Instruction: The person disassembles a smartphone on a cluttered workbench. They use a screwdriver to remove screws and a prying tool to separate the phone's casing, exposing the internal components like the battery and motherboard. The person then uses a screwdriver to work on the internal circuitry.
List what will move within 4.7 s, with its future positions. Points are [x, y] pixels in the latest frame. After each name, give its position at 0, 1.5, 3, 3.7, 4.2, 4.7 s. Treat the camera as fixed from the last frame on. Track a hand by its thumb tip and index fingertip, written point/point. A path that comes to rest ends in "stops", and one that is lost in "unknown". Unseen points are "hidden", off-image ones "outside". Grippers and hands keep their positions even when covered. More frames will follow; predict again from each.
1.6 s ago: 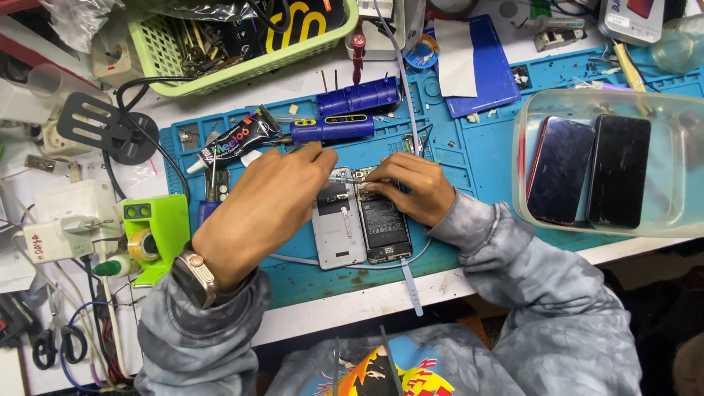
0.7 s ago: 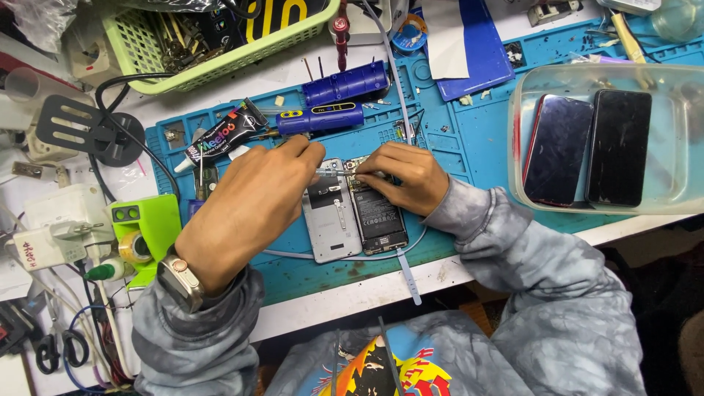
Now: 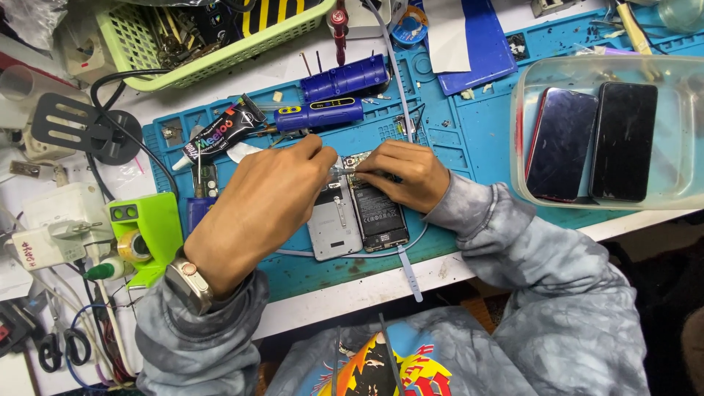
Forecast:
silver-blue metal precision hand tool: [337, 172] [297, 158] [292, 169] [297, 170] stops
left hand: [314, 171]/[312, 179] [289, 167]/[269, 165] [284, 179]/[265, 174] [286, 182]/[268, 180] stops
right hand: [355, 176]/[360, 171] [366, 178]/[356, 150] [359, 178]/[351, 156] stops

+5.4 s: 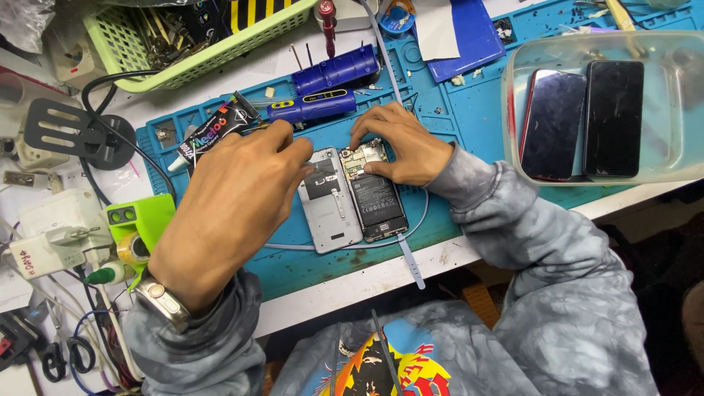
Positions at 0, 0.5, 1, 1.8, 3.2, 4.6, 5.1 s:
silver-blue metal precision hand tool: hidden hidden [287, 147] [283, 152] [342, 162] [335, 155] [343, 170]
left hand: [309, 172]/[292, 170] [302, 152]/[287, 155] [275, 145]/[249, 154] [274, 154]/[246, 157] [347, 169]/[354, 161] [334, 162]/[341, 152] [341, 174]/[348, 166]
right hand: [365, 169]/[353, 149] [362, 167]/[358, 148] [339, 181]/[333, 164] [337, 171]/[337, 172] [373, 159]/[368, 153] [372, 165]/[355, 142] [370, 154]/[361, 149]

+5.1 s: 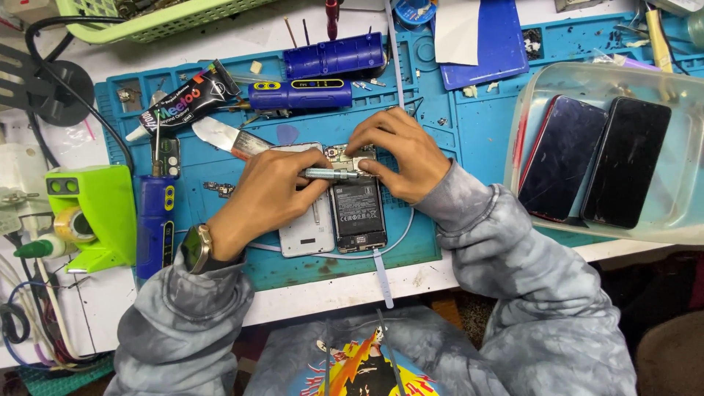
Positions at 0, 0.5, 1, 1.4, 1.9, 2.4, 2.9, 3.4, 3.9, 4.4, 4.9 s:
silver-blue metal precision hand tool: [324, 174] [320, 163] [314, 154] [321, 161] [317, 157] [317, 162] [316, 161] [307, 161] [304, 154] [319, 161] [328, 169]
small black phone part: hidden hidden hidden hidden hidden hidden [376, 130] [372, 138] [365, 153] hidden hidden
left hand: [322, 178]/[330, 171] [319, 170]/[325, 160] [313, 156]/[315, 149] [317, 157]/[323, 152] [313, 156]/[318, 153] [316, 158]/[320, 155] [313, 154]/[318, 154] [310, 152]/[316, 153] [306, 147]/[311, 151] [318, 150]/[324, 153] [324, 165]/[333, 156]
right hand: [358, 160]/[348, 154] [360, 167]/[357, 167] [353, 169]/[354, 166] [351, 170]/[356, 166] [349, 179]/[349, 170] [350, 178]/[351, 177] [383, 137]/[388, 132] [377, 136]/[378, 130] [367, 160]/[365, 133] [354, 166]/[353, 162] [368, 156]/[355, 153]

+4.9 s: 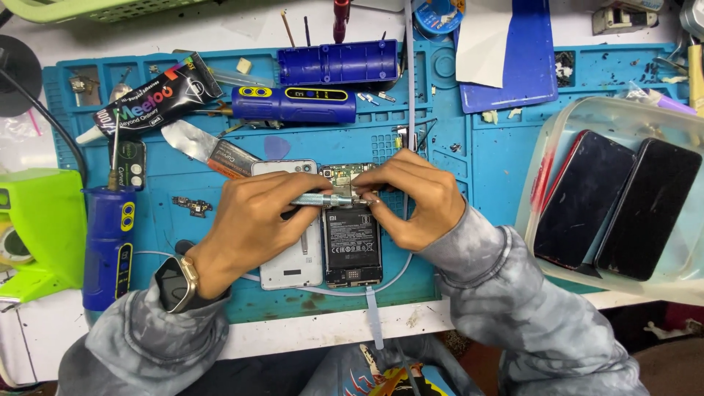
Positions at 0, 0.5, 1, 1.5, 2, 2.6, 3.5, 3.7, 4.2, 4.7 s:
silver-blue metal precision hand tool: [318, 199] [324, 206] [318, 201] [312, 194] [307, 191] [307, 189] [302, 190] [300, 190] [302, 188] [310, 205]
left hand: [314, 193]/[326, 185] [320, 204]/[333, 192] [317, 196]/[327, 185] [312, 187]/[317, 179] [307, 181]/[314, 177] [308, 181]/[311, 178] [303, 185]/[307, 181] [302, 185]/[308, 182] [301, 185]/[304, 182] [308, 212]/[314, 199]
right hand: [366, 189]/[351, 185] [365, 196]/[349, 186] [357, 198]/[345, 188] [355, 195]/[341, 183] [361, 192]/[354, 198] [335, 209]/[339, 205] [337, 213]/[336, 211] [338, 213]/[335, 212] [343, 204]/[336, 208] [348, 198]/[346, 198]

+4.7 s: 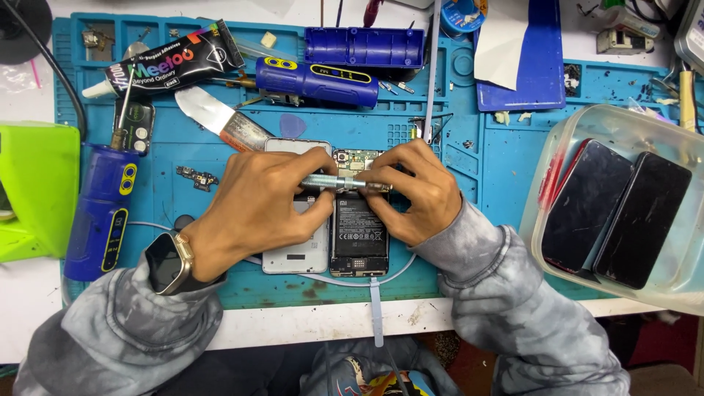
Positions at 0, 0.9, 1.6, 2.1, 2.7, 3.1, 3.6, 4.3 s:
silver-blue metal precision hand tool: [326, 181] [326, 184] [326, 185] [327, 187] [329, 190] [320, 176] [320, 168] [328, 188]
left hand: [323, 189]/[331, 176] [318, 187]/[327, 175] [320, 188]/[325, 179] [320, 190]/[330, 177] [326, 190]/[332, 176] [321, 181]/[326, 177] [321, 166]/[327, 174] [320, 194]/[332, 180]

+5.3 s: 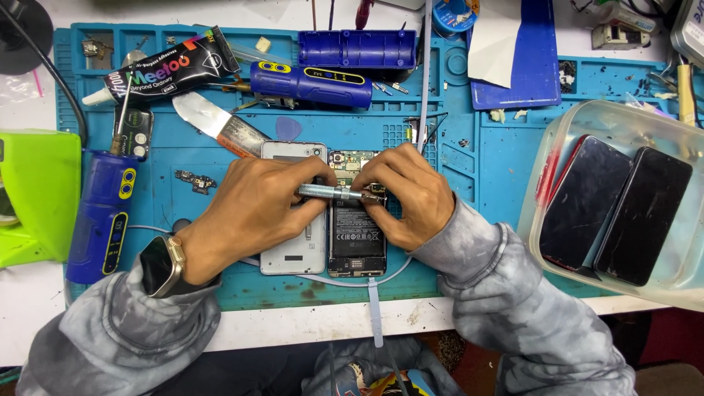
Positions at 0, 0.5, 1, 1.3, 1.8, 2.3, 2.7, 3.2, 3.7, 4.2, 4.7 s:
silver-blue metal precision hand tool: [324, 191] [327, 205] [322, 202] [323, 204] [300, 175] [299, 170] [298, 176] [310, 182] stops
left hand: [318, 196]/[332, 180] [330, 195]/[339, 193] [333, 191]/[350, 177] [337, 191]/[351, 183] [311, 177]/[320, 171] [311, 173]/[318, 167] [316, 166]/[325, 166] [322, 177]/[331, 174] [324, 180]/[330, 177] [318, 181]/[327, 181] [317, 176]/[326, 176]
right hand: [362, 190]/[353, 190] [358, 195]/[354, 177] [358, 196]/[356, 164] [354, 199]/[354, 163] [390, 158]/[379, 149] [393, 150]/[382, 147] [362, 173]/[358, 161] [372, 172]/[365, 168] [367, 180]/[360, 176] [360, 188]/[354, 189] [360, 184]/[354, 185]

